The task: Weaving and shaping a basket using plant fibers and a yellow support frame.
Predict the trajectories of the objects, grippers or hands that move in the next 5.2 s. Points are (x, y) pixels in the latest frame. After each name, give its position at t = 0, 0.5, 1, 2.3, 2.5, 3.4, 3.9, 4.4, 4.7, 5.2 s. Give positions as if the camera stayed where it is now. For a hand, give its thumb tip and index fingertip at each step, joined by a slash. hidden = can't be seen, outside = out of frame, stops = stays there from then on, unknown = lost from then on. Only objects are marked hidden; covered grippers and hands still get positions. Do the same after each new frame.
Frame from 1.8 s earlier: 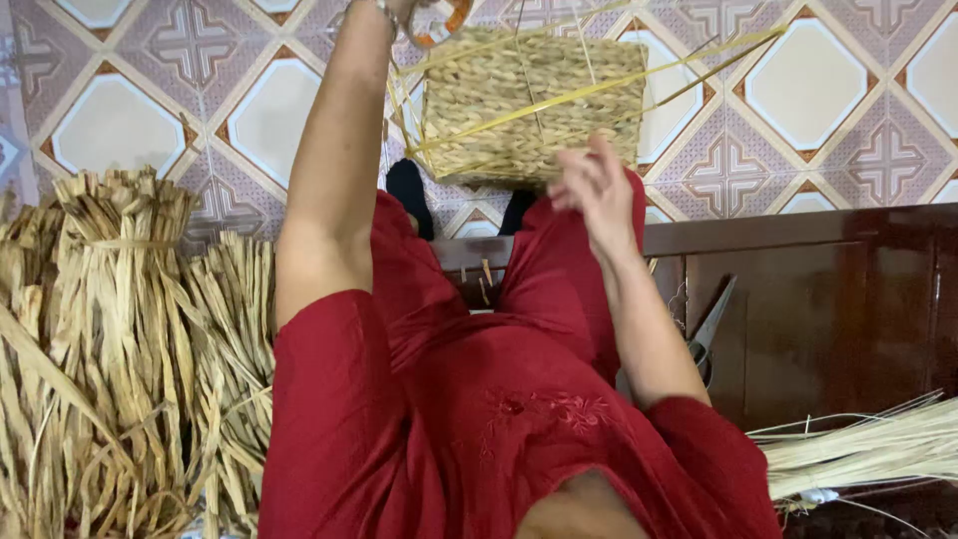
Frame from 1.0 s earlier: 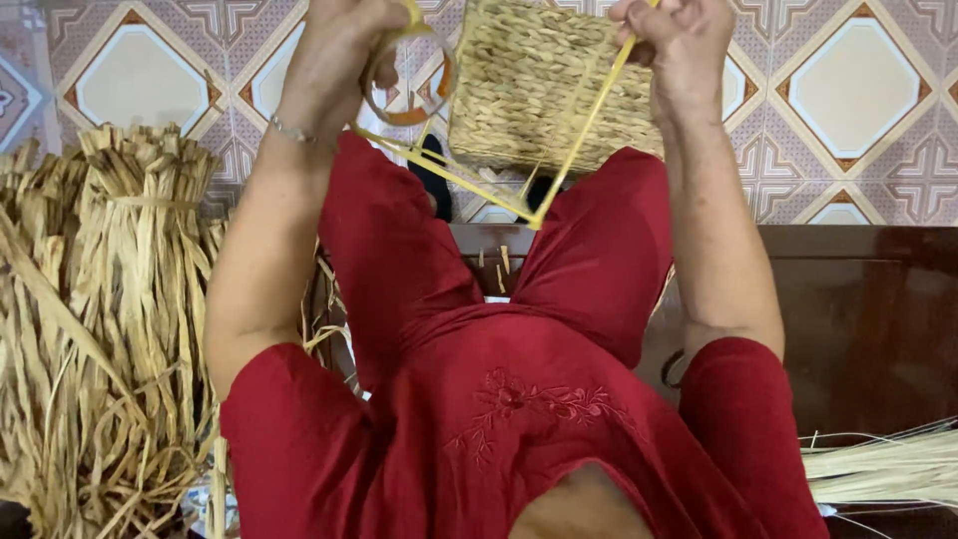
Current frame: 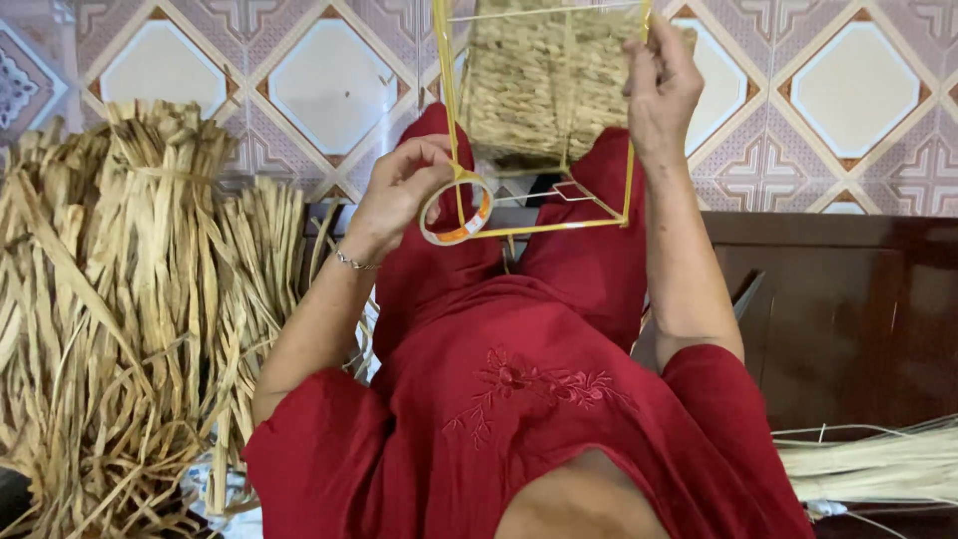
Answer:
yellow wire basket frame: (542, 105) (539, 89) (538, 93) (541, 83) (540, 84) (543, 85) (541, 84) (537, 76) stops
roll of yellow tape: (455, 208) (451, 160) (502, 112) (555, 17) (551, 12) (548, 13) (432, 25) (406, 30) (391, 33) (368, 38)
left hand: (447, 170)/(447, 173) (442, 128)/(446, 127) (508, 83)/(511, 73) (563, 3)/(568, 4) outside/(560, 2) outside/(552, 7) outside (440, 24)/(411, 29) (440, 8)/(413, 4) (432, 17)/(444, 10)
right hand: (639, 42)/outside (624, 62)/(639, 19) (630, 67)/(632, 34) outside/(636, 1) outside outside outside outside outside outside

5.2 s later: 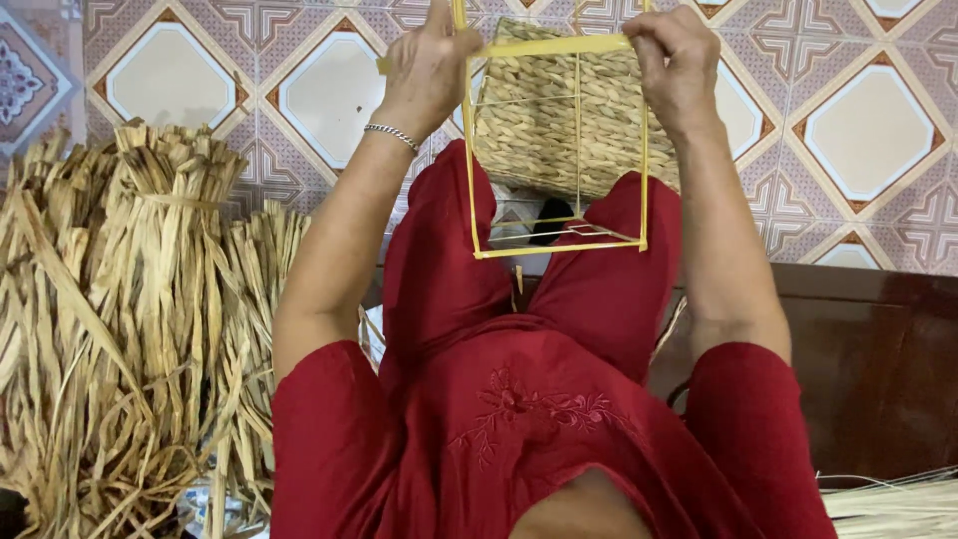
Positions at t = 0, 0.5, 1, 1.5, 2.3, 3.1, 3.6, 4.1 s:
yellow wire basket frame: (557, 111) (552, 113) (553, 110) (579, 104) (570, 88) (549, 69) (550, 86) (544, 96)
roll of yellow tape: (392, 66) (393, 61) (423, 56) (457, 51) (561, 32) (560, 34) (540, 65) (449, 61)
left hand: (459, 49)/(472, 43) (471, 54)/(465, 50) (480, 69)/(472, 24) (452, 58)/(457, 35) outside/(545, 21) (546, 9)/(549, 22) (541, 39)/(539, 53) (457, 22)/(448, 39)
right hand: (645, 30)/(638, 23) (638, 45)/(639, 48) (555, 50)/(551, 46) (501, 40)/(504, 39) outside/(670, 3) (691, 23)/(702, 28) (653, 58)/(662, 64) (657, 61)/(659, 69)

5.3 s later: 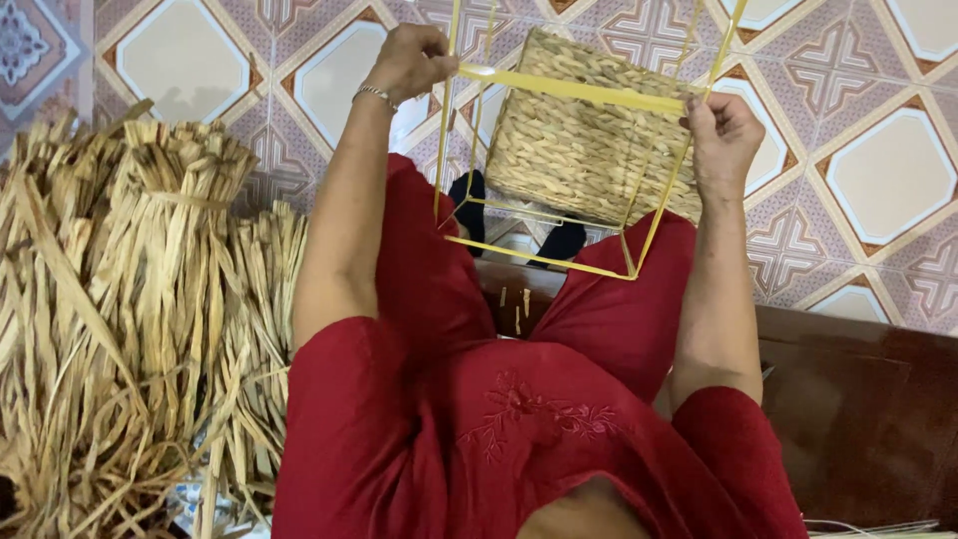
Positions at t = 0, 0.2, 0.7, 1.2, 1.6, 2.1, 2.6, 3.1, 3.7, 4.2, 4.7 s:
yellow wire basket frame: (566, 120) (578, 119) (570, 140) (560, 124) (566, 119) (559, 126) (559, 122) (537, 92) (544, 78) (531, 88) (532, 83)
roll of yellow tape: hidden hidden hidden hidden hidden (456, 81) (473, 74) (533, 18) (552, 24) (382, 49) (379, 51)
left hand: (456, 62)/(447, 60) (467, 58)/(452, 54) (507, 61)/(480, 61) (505, 68)/(478, 52) (503, 84)/(484, 66) (450, 75)/(456, 69) (498, 91)/(474, 94) outside outside/(550, 7) (435, 30)/(384, 18) (446, 23)/outside
right hand: (697, 97)/(696, 102) (725, 92)/(715, 97) (705, 86)/(702, 72) (624, 64)/(618, 59) (536, 71)/(528, 53) (531, 80)/(503, 43) (528, 51)/(551, 84) outside (631, 18)/(628, 49) (614, 21)/(608, 39) (625, 13)/(626, 15)

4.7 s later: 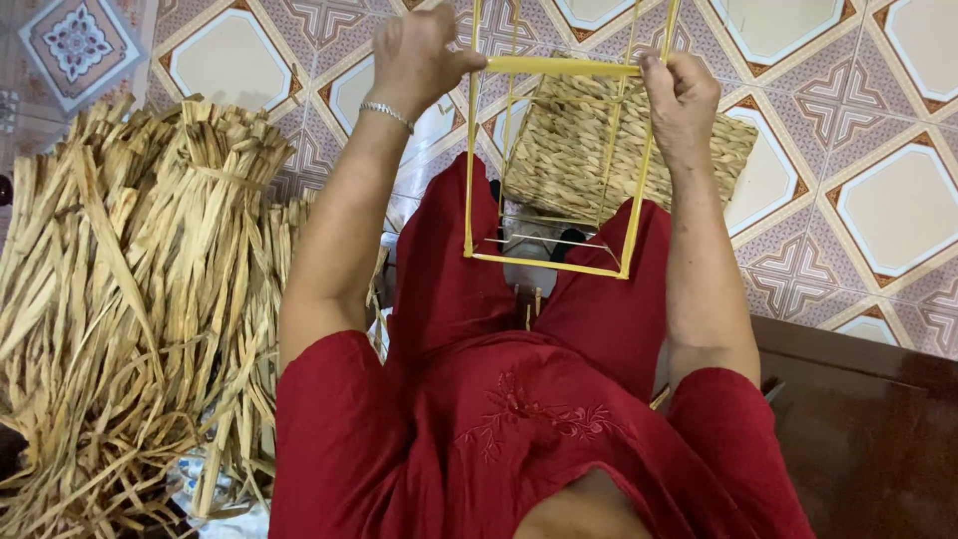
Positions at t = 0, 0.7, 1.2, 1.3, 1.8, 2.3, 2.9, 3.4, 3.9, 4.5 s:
yellow wire basket frame: (560, 120) (566, 121) (607, 139) (606, 147) (608, 158) (618, 155) (622, 108) (631, 150) (620, 121) (636, 114)
roll of yellow tape: (420, 86) (416, 88) (434, 104) (437, 108) (456, 125) (483, 128) (516, 133) (545, 99) hidden hidden
black-handled scissors: (766, 405) (766, 405) (766, 405) (766, 405) (766, 405) (766, 405) (766, 405) (741, 399) (780, 395) (550, 241)
left hand: (483, 64)/(448, 32) (505, 56)/(483, 56) (546, 127)/(524, 125) (543, 138)/(522, 136) (547, 148)/(534, 139) (543, 132)/(532, 131) (544, 122)/(546, 112) (552, 109)/(553, 70) (537, 72)/(522, 67) (523, 87)/(520, 83)
right hand: (651, 60)/(652, 62) (653, 60)/(664, 71) (697, 137)/(693, 133) (681, 162)/(687, 152) (676, 169)/(687, 169) (685, 159)/(697, 150) (734, 294)/(750, 284) (693, 419)/(723, 418) (760, 390)/(778, 392) (588, 257)/(545, 221)

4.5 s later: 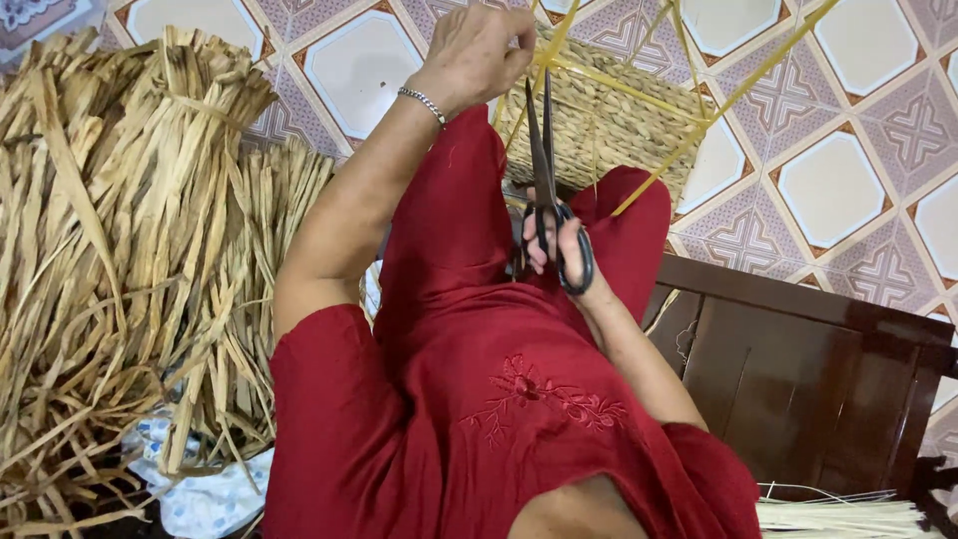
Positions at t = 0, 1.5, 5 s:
yellow wire basket frame: (629, 90) (661, 100) (696, 151)
roll of yellow tape: hidden (607, 44) (560, 194)
black-handled scissors: (546, 202) (709, 397) hidden
left hand: (522, 53)/(520, 49) outside (576, 141)/(573, 143)
right hand: (578, 224)/(533, 192) (683, 401)/(726, 406) (830, 56)/(811, 58)

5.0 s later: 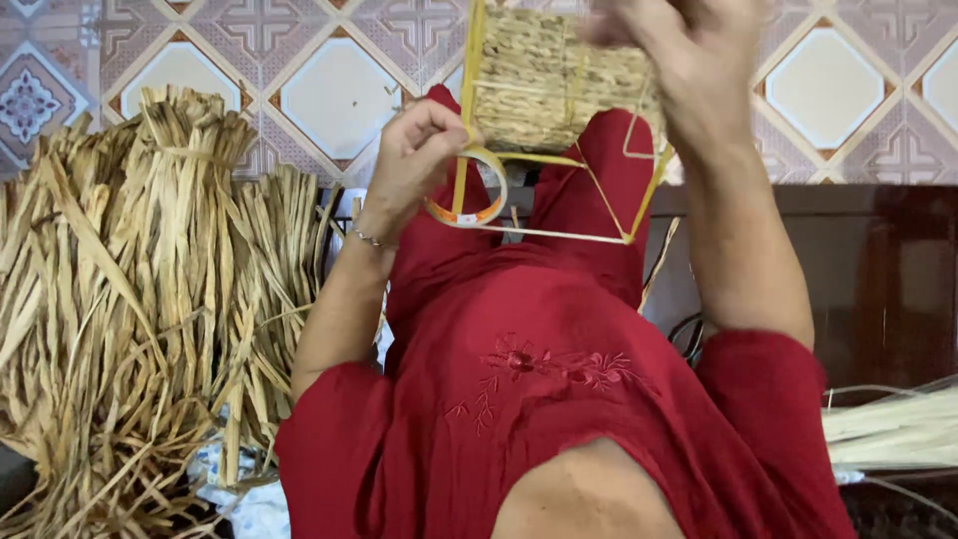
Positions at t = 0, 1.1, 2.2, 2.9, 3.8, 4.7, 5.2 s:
yellow wire basket frame: (561, 112) (567, 90) (563, 109) (555, 120) (553, 122) (548, 129) (550, 114)
roll of yellow tape: (465, 187) (493, 180) (594, 208) (559, 209) hidden hidden hidden
black-handled scissors: hidden (728, 300) (728, 300) (728, 300) (728, 300) (728, 300) (705, 313)
left hand: (463, 135)/(461, 138) (469, 153)/(470, 149) (590, 232)/(598, 217) (558, 241)/(565, 213) (468, 171)/(447, 146) (470, 173)/(460, 177) (484, 168)/(486, 155)
right hand: outside (665, 165)/(675, 148) (663, 174)/(670, 185) (651, 170)/(678, 158) (641, 165)/(641, 156) (685, 201)/(708, 168) (681, 334)/(712, 325)

